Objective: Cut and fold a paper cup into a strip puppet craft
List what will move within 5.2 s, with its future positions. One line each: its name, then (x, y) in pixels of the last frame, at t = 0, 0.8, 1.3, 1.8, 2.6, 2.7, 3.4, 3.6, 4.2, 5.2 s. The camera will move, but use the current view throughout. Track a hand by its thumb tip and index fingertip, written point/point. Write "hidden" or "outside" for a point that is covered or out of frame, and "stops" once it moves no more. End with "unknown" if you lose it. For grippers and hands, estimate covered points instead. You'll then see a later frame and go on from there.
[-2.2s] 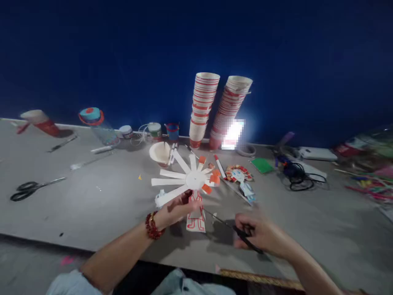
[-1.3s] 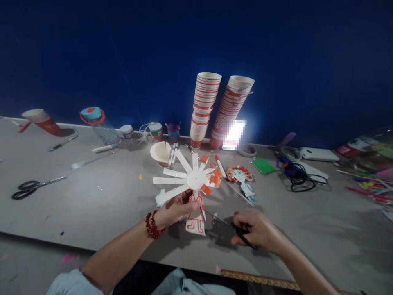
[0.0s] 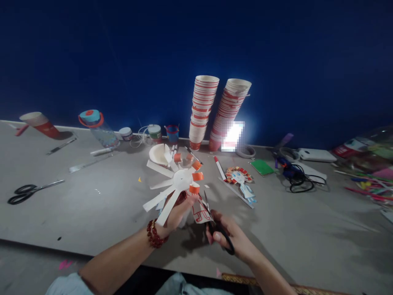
paper cup puppet with radiating strips and a red drawn body: (182, 180) (185, 182) (184, 181) (184, 180) (184, 179) (184, 179) (185, 179) (183, 178) (195, 185) (196, 187)
black-handled scissors: (216, 223) (212, 220) (211, 219) (210, 219) (208, 219) (208, 219) (208, 219) (211, 230) (223, 240) (222, 240)
left hand: (197, 193)/(198, 189) (200, 194)/(201, 194) (197, 194)/(199, 193) (196, 194)/(199, 193) (197, 193)/(197, 192) (197, 194)/(198, 193) (197, 194)/(198, 194) (194, 193)/(194, 189) (199, 199)/(202, 209) (202, 206)/(202, 212)
right hand: (214, 235)/(211, 231) (210, 229)/(204, 226) (208, 229)/(204, 226) (207, 229)/(205, 227) (205, 228)/(208, 229) (205, 229)/(207, 228) (205, 231)/(209, 228) (212, 246)/(215, 239) (233, 260)/(234, 252) (233, 263)/(231, 251)

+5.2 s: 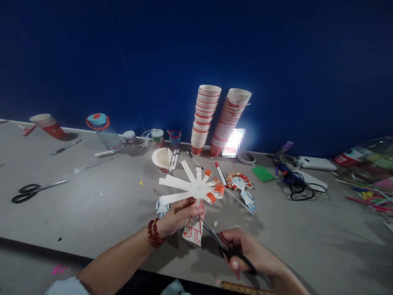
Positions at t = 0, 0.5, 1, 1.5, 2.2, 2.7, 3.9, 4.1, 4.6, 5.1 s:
right hand: (233, 268)/(231, 258) (230, 263)/(232, 252) (223, 263)/(233, 250) (222, 261)/(232, 249) (224, 260)/(235, 246) (222, 260)/(234, 246) (224, 259)/(234, 244) (223, 260)/(234, 244) (220, 259)/(234, 244) (220, 259)/(235, 244)

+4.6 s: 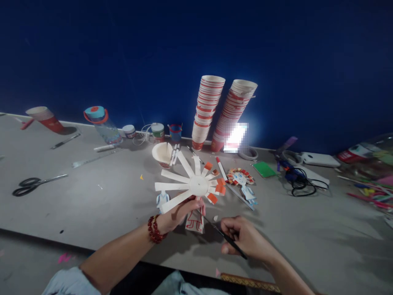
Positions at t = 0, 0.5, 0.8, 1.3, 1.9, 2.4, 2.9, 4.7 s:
paper cup puppet with radiating strips and a red drawn body: (198, 187) (199, 187) (198, 187) (199, 188) (198, 187) (192, 181) stops
black-handled scissors: (222, 234) (222, 234) (222, 233) (222, 232) (222, 232) (233, 213) (222, 204) (214, 226)
left hand: (204, 200)/(204, 215) (203, 200)/(204, 214) (204, 200)/(204, 214) (204, 201)/(205, 215) (203, 200)/(205, 216) (200, 196)/(201, 199) (203, 199)/(205, 196) (201, 200)/(204, 194)
right hand: (221, 253)/(234, 238) (221, 253)/(235, 238) (220, 252)/(234, 237) (220, 253)/(234, 237) (221, 253)/(232, 237) (220, 223)/(225, 218) (206, 210)/(213, 202) (211, 234)/(216, 232)

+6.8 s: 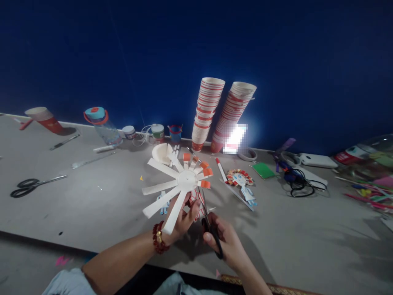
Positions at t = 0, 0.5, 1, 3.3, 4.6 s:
right hand: (204, 234)/(207, 233) (203, 232)/(205, 230) (203, 232)/(208, 232) (205, 234)/(215, 234) (204, 232)/(216, 233)

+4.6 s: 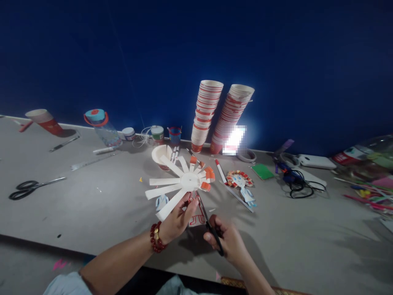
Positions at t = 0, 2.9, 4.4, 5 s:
black-handled scissors: (208, 225) (208, 225) (230, 214) (232, 215)
left hand: (191, 206)/(197, 199) (198, 203)/(198, 206) (198, 198)/(198, 207) (198, 199)/(198, 209)
right hand: (203, 234)/(215, 235) (203, 234)/(213, 236) (243, 217)/(244, 218) (245, 217)/(247, 218)

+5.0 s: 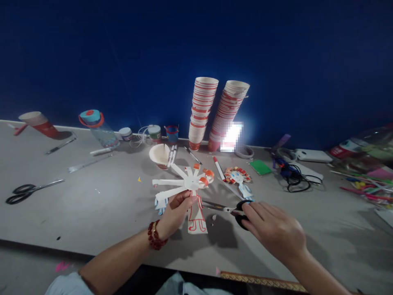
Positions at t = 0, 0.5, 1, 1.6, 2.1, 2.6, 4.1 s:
black-handled scissors: (230, 211) (229, 208) (229, 209) (229, 209) (224, 208) (223, 208) (231, 238)
right hand: (243, 212)/(244, 213) (241, 210)/(241, 210) (242, 211)/(244, 214) (240, 210)/(242, 212) (234, 209)/(237, 212) (232, 209)/(237, 211) (230, 257)/(242, 251)

